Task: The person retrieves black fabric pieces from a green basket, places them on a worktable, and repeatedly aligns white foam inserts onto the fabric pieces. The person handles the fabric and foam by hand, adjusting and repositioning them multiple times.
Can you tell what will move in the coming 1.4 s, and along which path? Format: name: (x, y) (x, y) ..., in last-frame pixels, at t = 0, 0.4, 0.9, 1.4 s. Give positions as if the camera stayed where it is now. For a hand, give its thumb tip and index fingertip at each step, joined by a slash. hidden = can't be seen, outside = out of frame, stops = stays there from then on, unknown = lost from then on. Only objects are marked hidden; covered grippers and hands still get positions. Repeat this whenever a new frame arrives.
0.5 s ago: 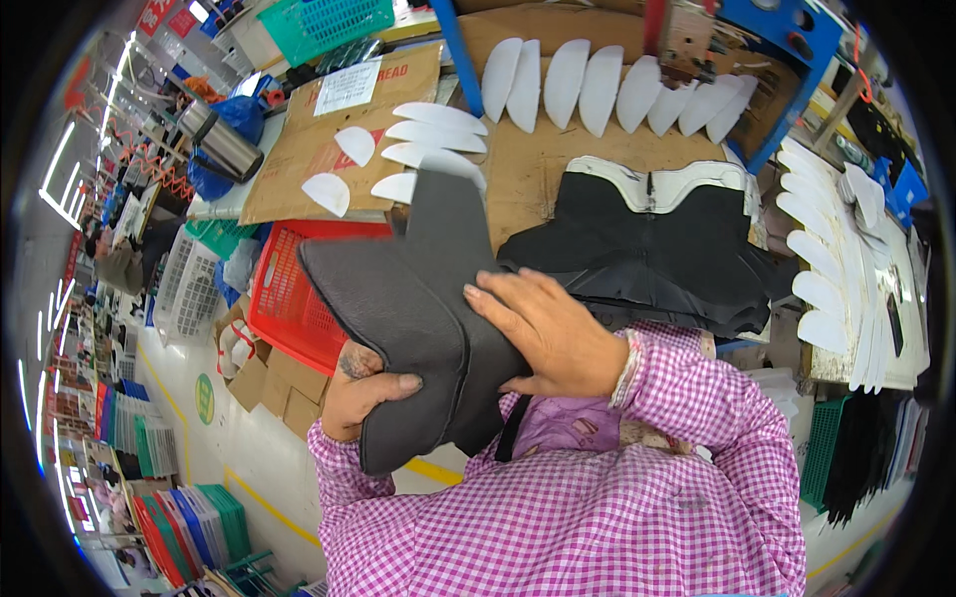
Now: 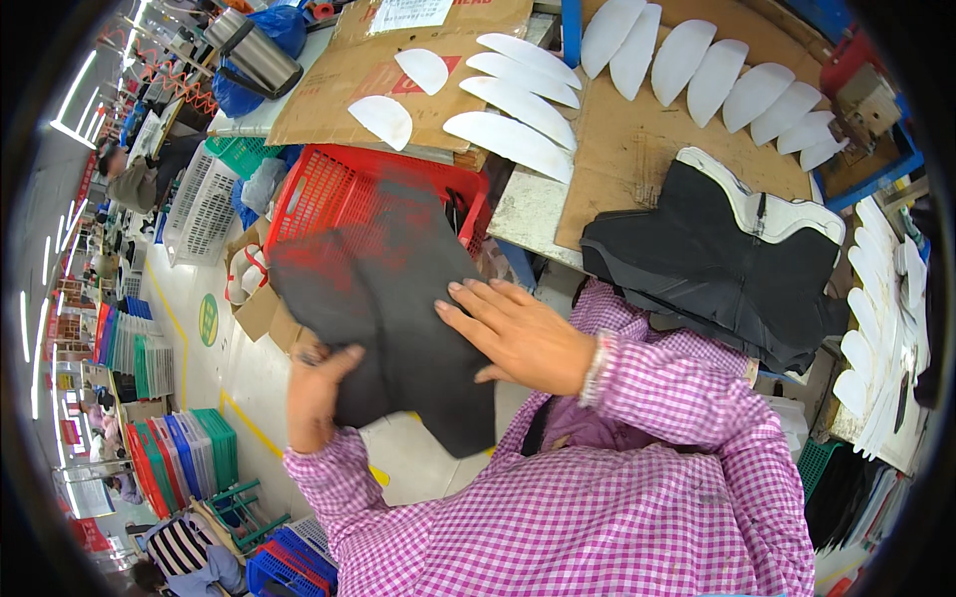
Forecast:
dark gray-black fabric shoe upper: (391, 313) (335, 214) (417, 272) (468, 300)
black fabric shoe upper with white edge: (717, 261) (717, 261) (708, 266) (686, 282)
left hand: (352, 347)/(343, 323) (343, 233)/(338, 228) (407, 252)/(406, 235) (629, 389)/(651, 352)
right hand: (489, 369)/(451, 308) (608, 385)/(591, 354) (750, 232)/(778, 191) (810, 296)/(848, 268)

